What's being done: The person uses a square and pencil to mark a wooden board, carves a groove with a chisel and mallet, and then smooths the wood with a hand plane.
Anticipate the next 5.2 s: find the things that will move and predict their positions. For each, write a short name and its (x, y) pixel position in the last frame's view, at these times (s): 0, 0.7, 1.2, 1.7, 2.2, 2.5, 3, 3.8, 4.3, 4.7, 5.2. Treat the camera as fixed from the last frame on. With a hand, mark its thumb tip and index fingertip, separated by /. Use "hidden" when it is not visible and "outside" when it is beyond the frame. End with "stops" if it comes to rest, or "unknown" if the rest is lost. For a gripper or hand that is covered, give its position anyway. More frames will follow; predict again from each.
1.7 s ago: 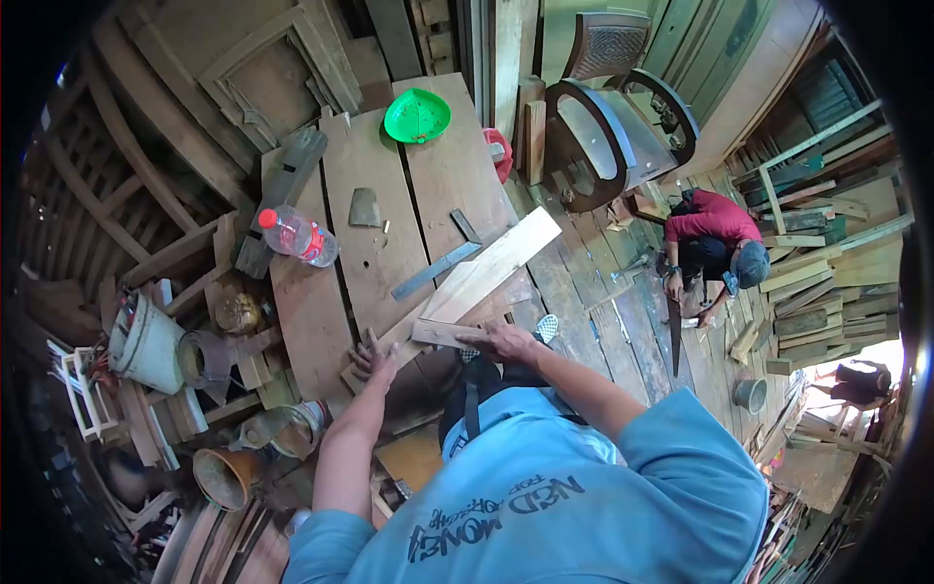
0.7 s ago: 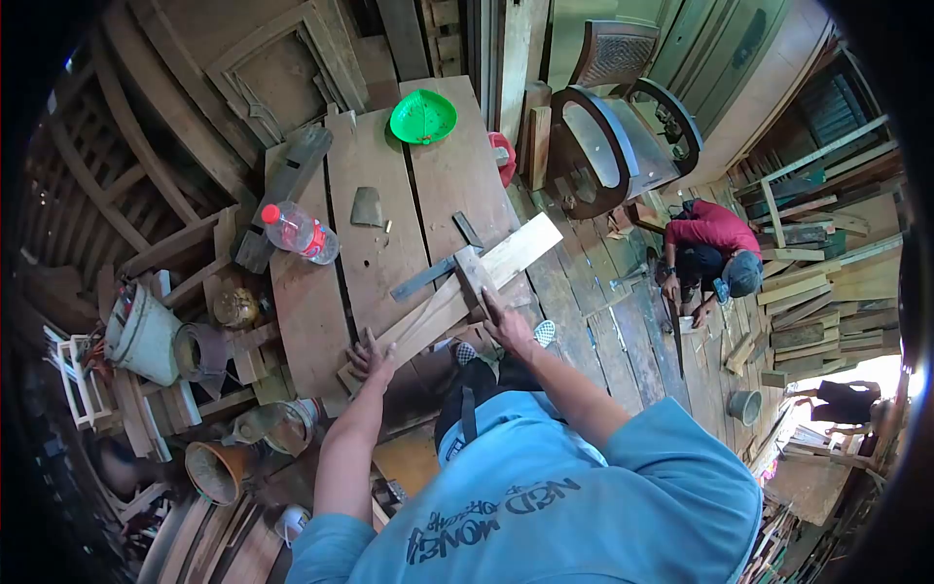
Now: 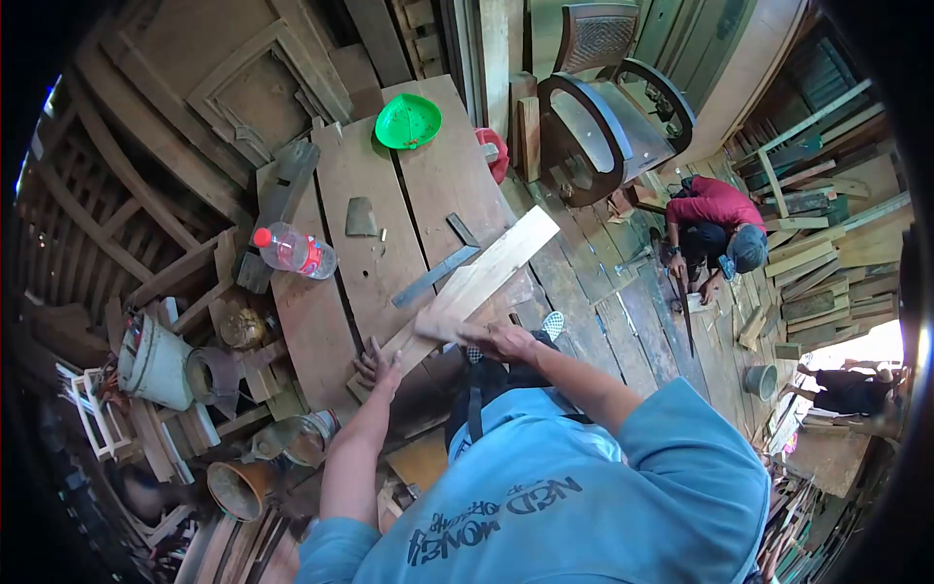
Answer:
wooden sanding block: (452, 330) (477, 292) (453, 327) (454, 333) (472, 307) (493, 267) (460, 275) (480, 294) (456, 343) (462, 326) (475, 302)
right hand: (486, 341)/(473, 322) (495, 327)/(484, 303) (482, 340)/(465, 317) (489, 339)/(475, 319) (497, 343)/(484, 319) (496, 307)/(502, 270) (481, 289)/(462, 274) (493, 335)/(488, 303) (491, 351)/(474, 323) (493, 352)/(476, 321) (493, 342)/(487, 302)

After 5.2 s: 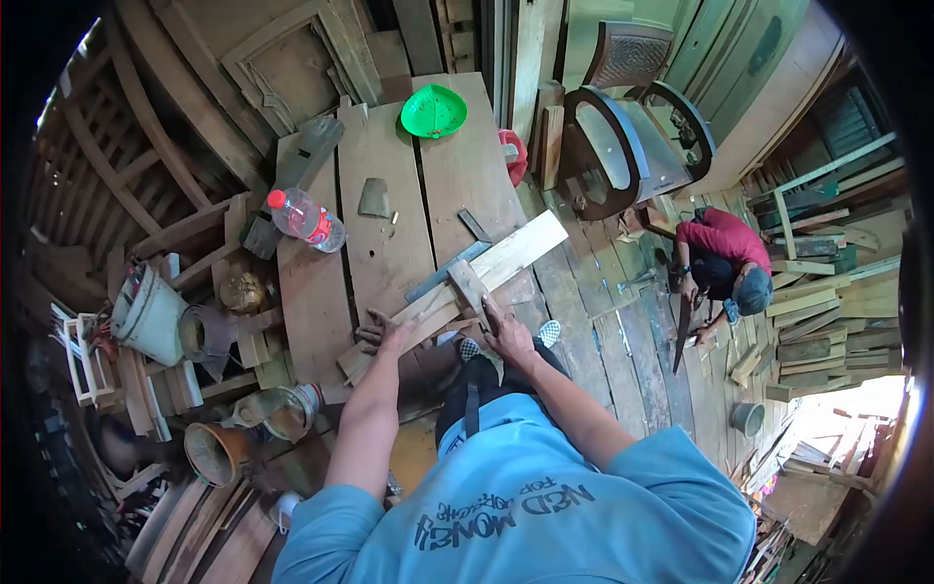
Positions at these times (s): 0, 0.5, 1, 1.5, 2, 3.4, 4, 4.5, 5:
wooden sanding block: (476, 295) (471, 298) (455, 316) (478, 292) (481, 282) (488, 283) (483, 288) (479, 291) (456, 315)
right hand: (488, 337)/(488, 297) (486, 335)/(485, 300) (483, 345)/(476, 308) (486, 332)/(488, 298) (483, 330)/(487, 297) (488, 338)/(485, 301) (485, 334)/(489, 296) (488, 336)/(486, 299) (482, 348)/(475, 310)

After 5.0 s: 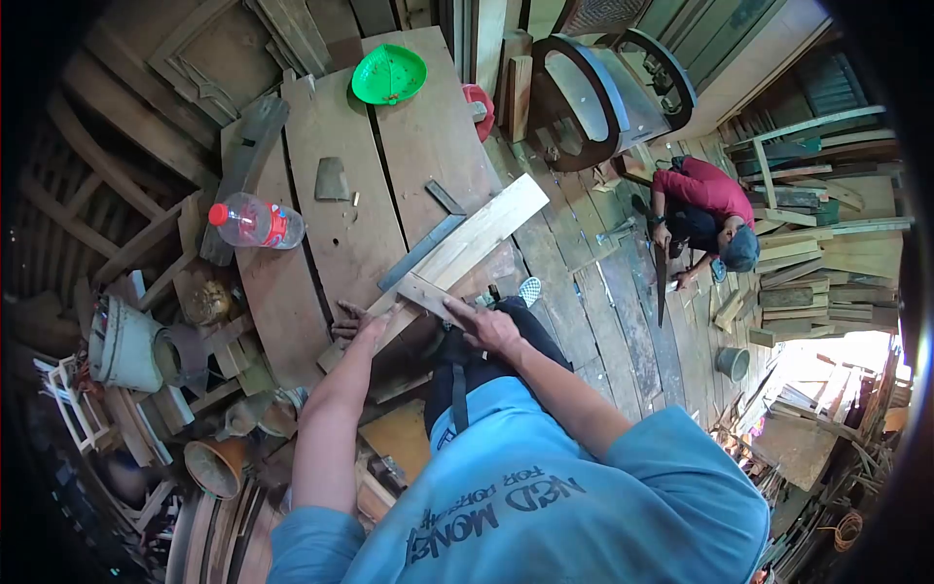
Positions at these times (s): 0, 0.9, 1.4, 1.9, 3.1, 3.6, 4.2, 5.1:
wooden sanding block: (435, 301) (441, 298) (438, 270) (428, 278) (449, 258) (416, 287) (445, 260) (454, 256)
right hand: (467, 331)/(455, 293) (472, 328)/(455, 294) (484, 272)/(448, 252) (440, 279)/(413, 285) (457, 260)/(433, 268) (435, 286)/(409, 296) (457, 263)/(430, 273) (468, 257)/(443, 267)

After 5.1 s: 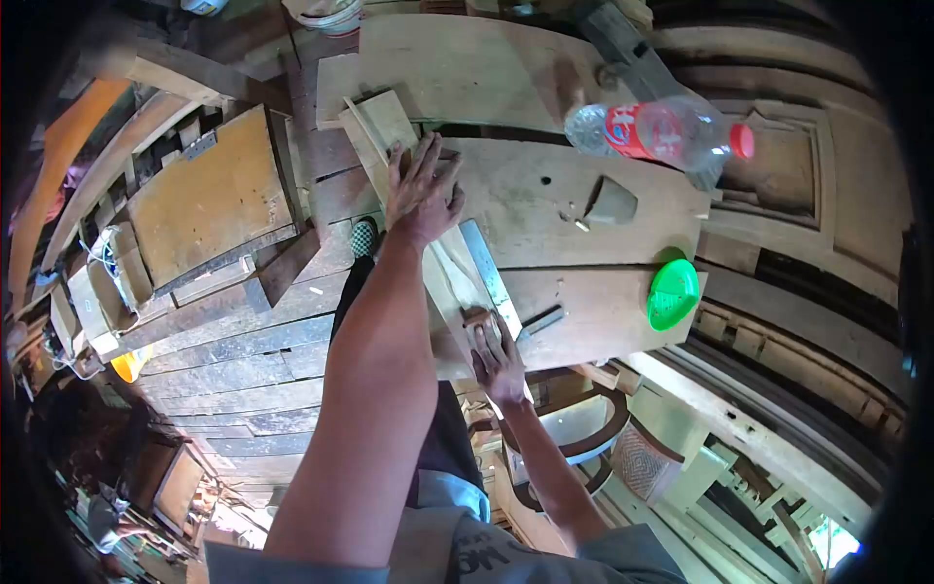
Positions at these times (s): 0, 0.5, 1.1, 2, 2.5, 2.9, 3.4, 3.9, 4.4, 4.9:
wooden sanding block: (483, 334) (485, 333) (485, 338) (485, 348) (472, 299) (476, 311) (474, 310) (492, 351) (479, 333) (470, 298)
thin wooden spatula: (438, 245) (442, 261) (440, 261) (444, 269) (437, 247) stops
left hand: (456, 187)/(457, 156) (482, 238)/(489, 206) (476, 237)/(485, 204) (473, 227)/(485, 202) stops
right hand: (475, 347)/(474, 320) (478, 339)/(478, 312) (476, 345)/(474, 318) (476, 349)/(471, 324) (468, 326)/(464, 301) (473, 333)/(468, 307) (473, 332)/(467, 306) (482, 358)/(478, 334) (472, 346)/(471, 319) (468, 333)/(468, 304)

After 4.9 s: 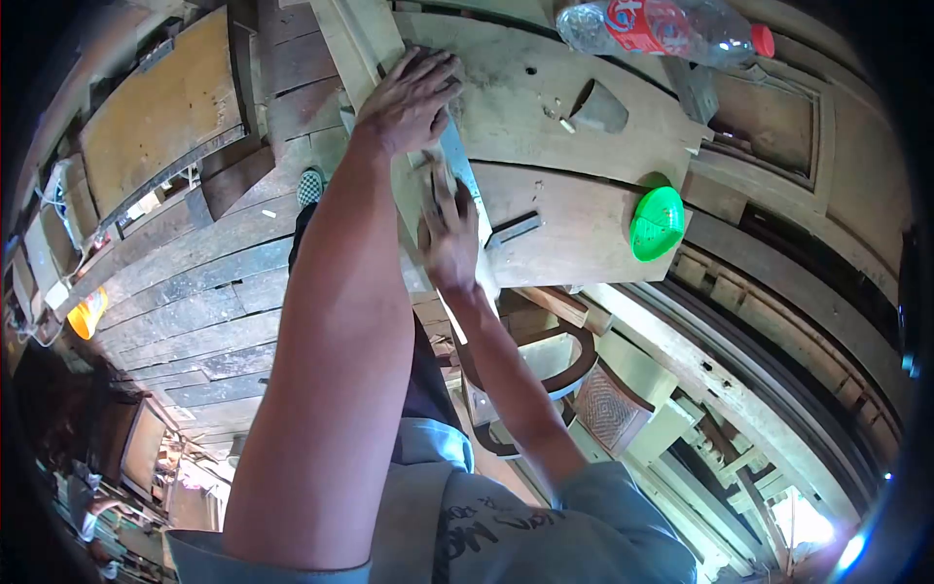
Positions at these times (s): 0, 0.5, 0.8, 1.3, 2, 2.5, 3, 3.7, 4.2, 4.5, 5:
wooden sanding block: (435, 190) (454, 245) (519, 339) (445, 417) (312, 364) (330, 366) (355, 368) (321, 346) (330, 359) (325, 359) (341, 345)
thin wooden spatula: (401, 139) (400, 142) (402, 143) (411, 134) (387, 137) (394, 133) (379, 111) (372, 102) (375, 98) stops
left hand: (440, 106)/(455, 83) (442, 106)/(459, 83) (446, 105)/(465, 84) (452, 112)/(470, 96) (416, 207)/(456, 219) (424, 210)/(460, 225) (414, 176)/(439, 196) (432, 173)/(444, 170) (427, 164)/(460, 162) (363, 146)/(408, 135) (309, 40)/(342, 14)
right hand: (430, 232)/(432, 194) (447, 263)/(444, 230) (506, 349)/(520, 327) (438, 413)/(446, 408) (329, 360)/(318, 343) (346, 362)/(343, 347) (379, 362)/(376, 348) (333, 341)/(330, 325) (347, 357)/(343, 342) (349, 357)/(341, 343) (363, 338)/(352, 321)

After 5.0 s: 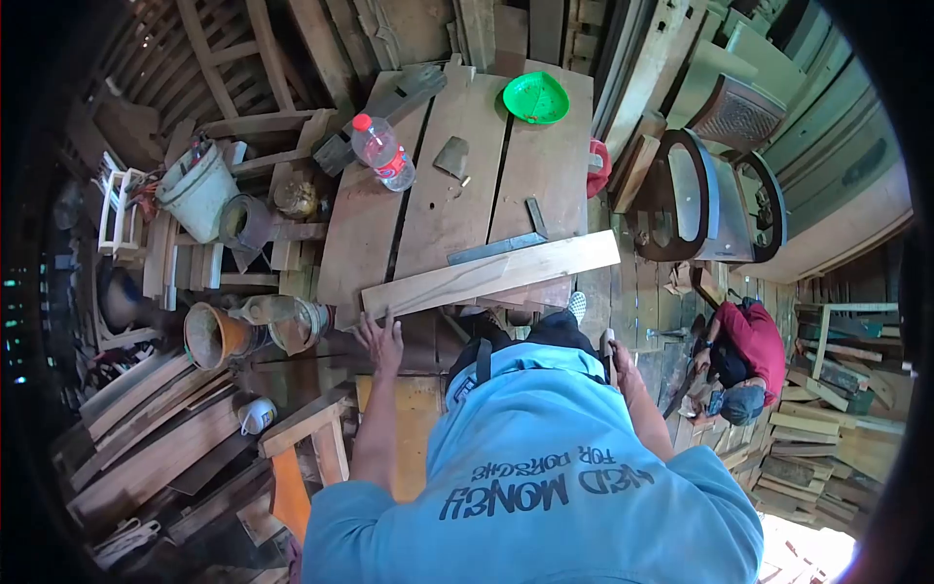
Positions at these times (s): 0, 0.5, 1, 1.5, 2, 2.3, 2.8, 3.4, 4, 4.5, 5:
wooden sanding block: (610, 358) (620, 353) (605, 321) (547, 277) (538, 266) (503, 277) (516, 286) (520, 289) (521, 291) (489, 283) (480, 282)
thin wooden spatula: (435, 295) (429, 293) (426, 275) (489, 269) (498, 270) (494, 256) (504, 242) (501, 243) (493, 246) stops
left hand: (398, 324)/(388, 307) (348, 329)/(348, 329) (327, 301)/(328, 303) (447, 275)/(431, 287) (453, 266)/(439, 272) (449, 231)/(451, 236) (434, 197)/(448, 214) (424, 201)/(442, 216) (400, 205)/(417, 215) (389, 194)/(410, 208) (385, 196)/(406, 212)
right hand: (609, 339)/(597, 343) (633, 330)/(611, 337) (605, 309)/(592, 315) (545, 297)/(551, 257) (545, 314)/(552, 268) (508, 323)/(517, 275) (503, 298)/(515, 273) (508, 300)/(520, 276) (507, 305)/(511, 288) (482, 312)/(497, 283) (476, 313)/(496, 278)

